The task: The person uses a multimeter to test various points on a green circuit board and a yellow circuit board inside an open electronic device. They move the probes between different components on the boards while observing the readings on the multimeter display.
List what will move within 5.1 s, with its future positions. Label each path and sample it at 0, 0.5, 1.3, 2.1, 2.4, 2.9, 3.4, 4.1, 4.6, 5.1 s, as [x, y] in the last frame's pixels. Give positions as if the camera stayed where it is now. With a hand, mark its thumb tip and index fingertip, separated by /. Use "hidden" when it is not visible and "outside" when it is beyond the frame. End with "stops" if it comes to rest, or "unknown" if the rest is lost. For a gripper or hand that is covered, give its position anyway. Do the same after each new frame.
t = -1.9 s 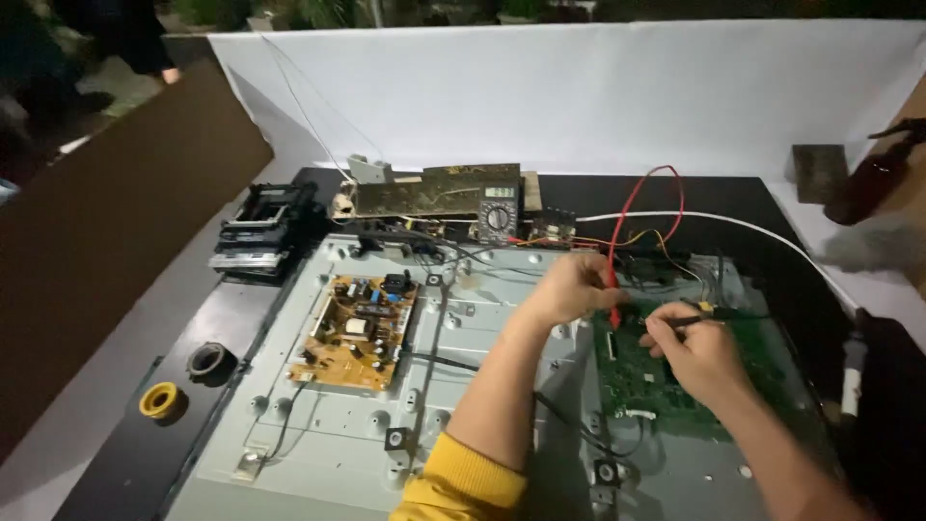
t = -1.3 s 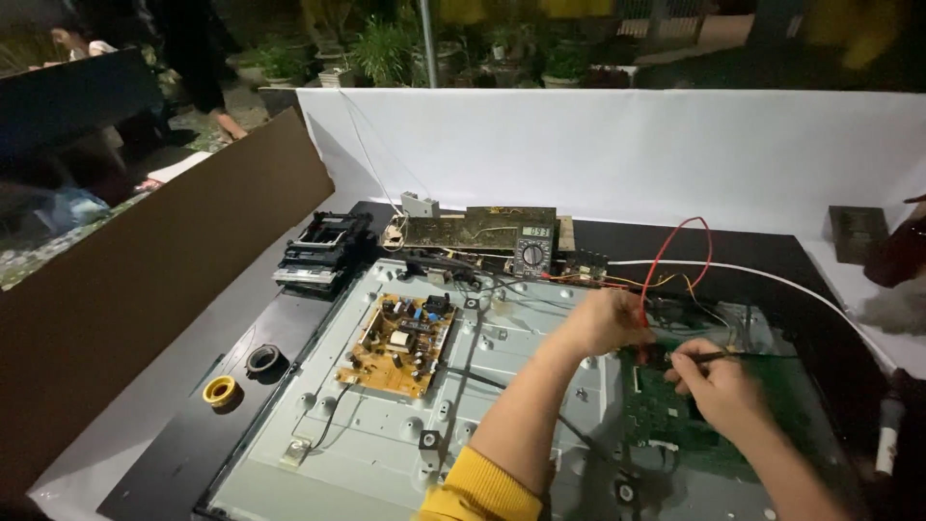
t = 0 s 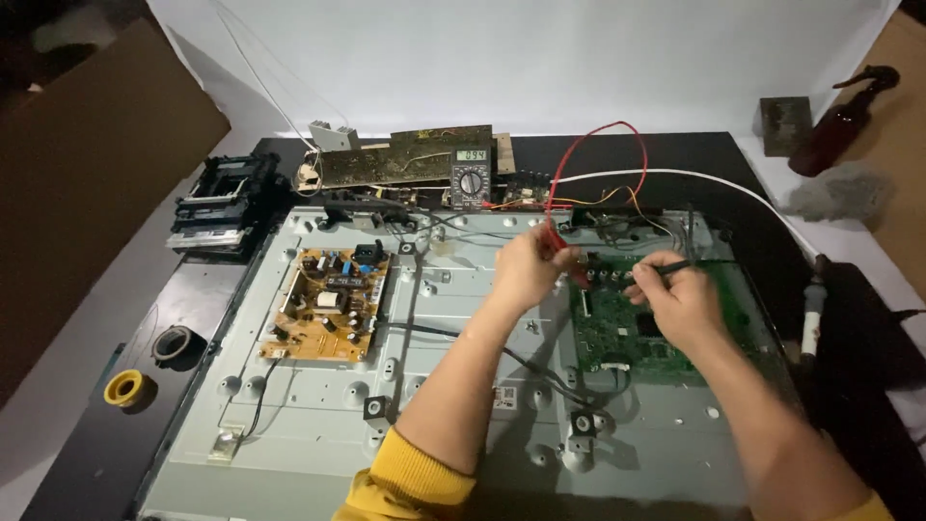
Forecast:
red multimeter probe: [566, 253] [572, 265] [576, 268] [575, 270] [575, 269] [571, 261] [576, 272] [577, 271] [577, 271] [570, 276]
black multimeter probe: [663, 271] [652, 276] [647, 278] stops
left hand: [575, 255]/[559, 257] [583, 263]/[571, 262] [585, 270]/[574, 267] [585, 271]/[571, 269] [583, 273]/[573, 270] [581, 264]/[574, 265] [587, 275]/[573, 275] [586, 275]/[574, 273] [586, 277]/[575, 276] [580, 288]/[567, 279]
right hand: [638, 268]/[633, 280] [626, 279]/[627, 290] [621, 281]/[622, 290] [620, 294]/[626, 299] [619, 295]/[626, 299] [621, 294]/[627, 296] [620, 292]/[626, 298] [624, 294]/[630, 301] [620, 295]/[627, 299] [621, 298]/[623, 296]

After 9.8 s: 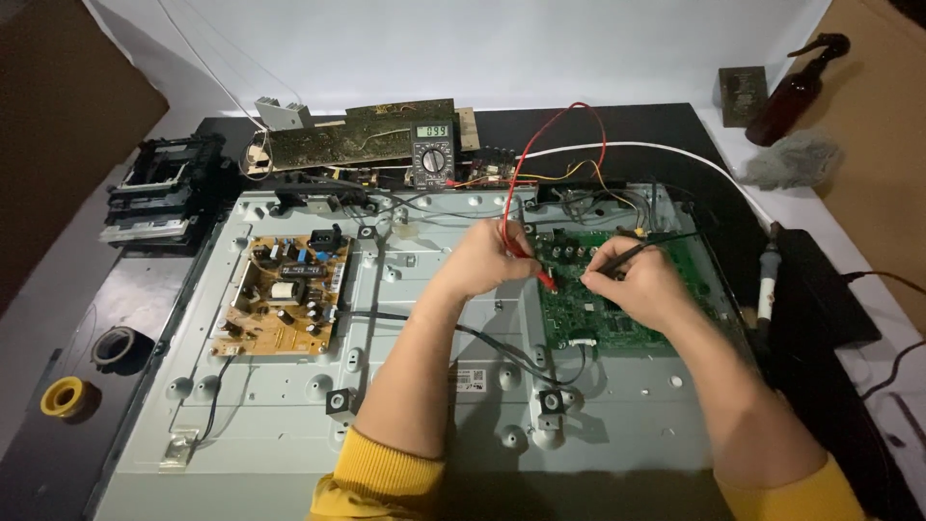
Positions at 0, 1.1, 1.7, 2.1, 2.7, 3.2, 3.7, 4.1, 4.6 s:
right hand: [590, 277]/[594, 276] [584, 281]/[590, 282] [584, 282]/[588, 281] [585, 283]/[588, 281] [579, 284]/[586, 283] [578, 286]/[583, 283] [583, 278]/[586, 273] [573, 285]/[575, 279] [576, 282]/[575, 277]

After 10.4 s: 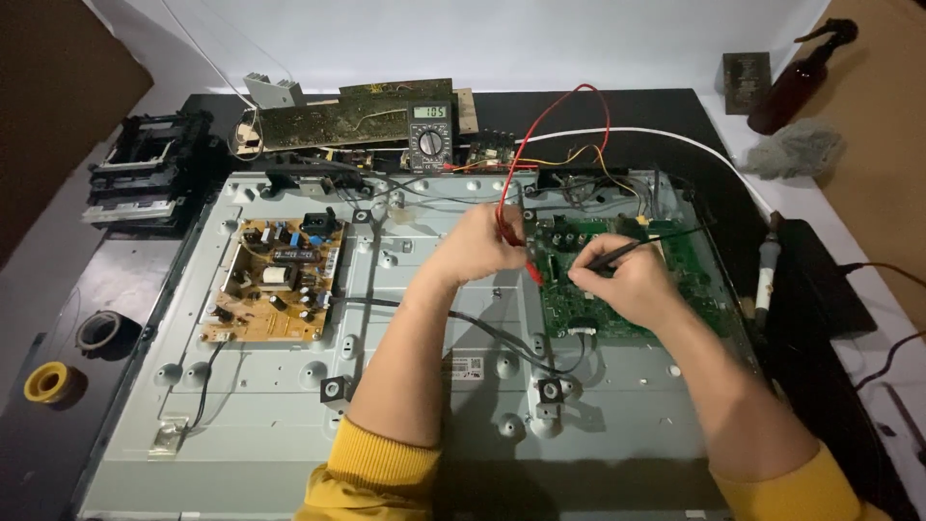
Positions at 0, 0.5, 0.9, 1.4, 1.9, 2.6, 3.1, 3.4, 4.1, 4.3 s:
left hand: [523, 260]/[518, 248] [524, 262]/[518, 250] [525, 261]/[520, 249] [525, 263]/[519, 250] [527, 263]/[520, 250] [528, 267]/[521, 254] [527, 266]/[520, 253] [527, 266]/[521, 252] [533, 264]/[529, 254] [534, 265]/[535, 256]

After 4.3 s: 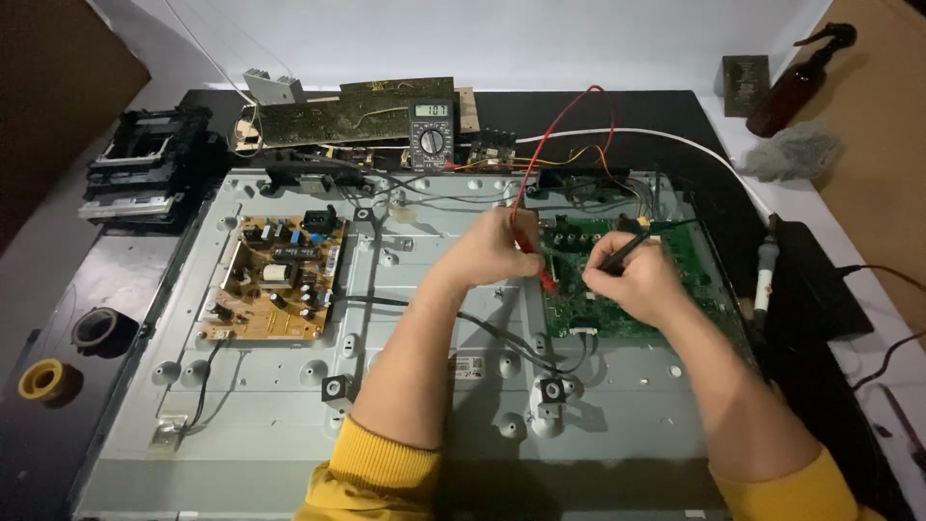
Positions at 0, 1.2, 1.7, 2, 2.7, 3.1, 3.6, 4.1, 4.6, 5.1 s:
red multimeter probe: [532, 258] [542, 252] [546, 254] [548, 254] stops
left hand: [536, 265]/[537, 256] [552, 272]/[545, 261] [559, 274]/[549, 257] [561, 275]/[553, 258] stops

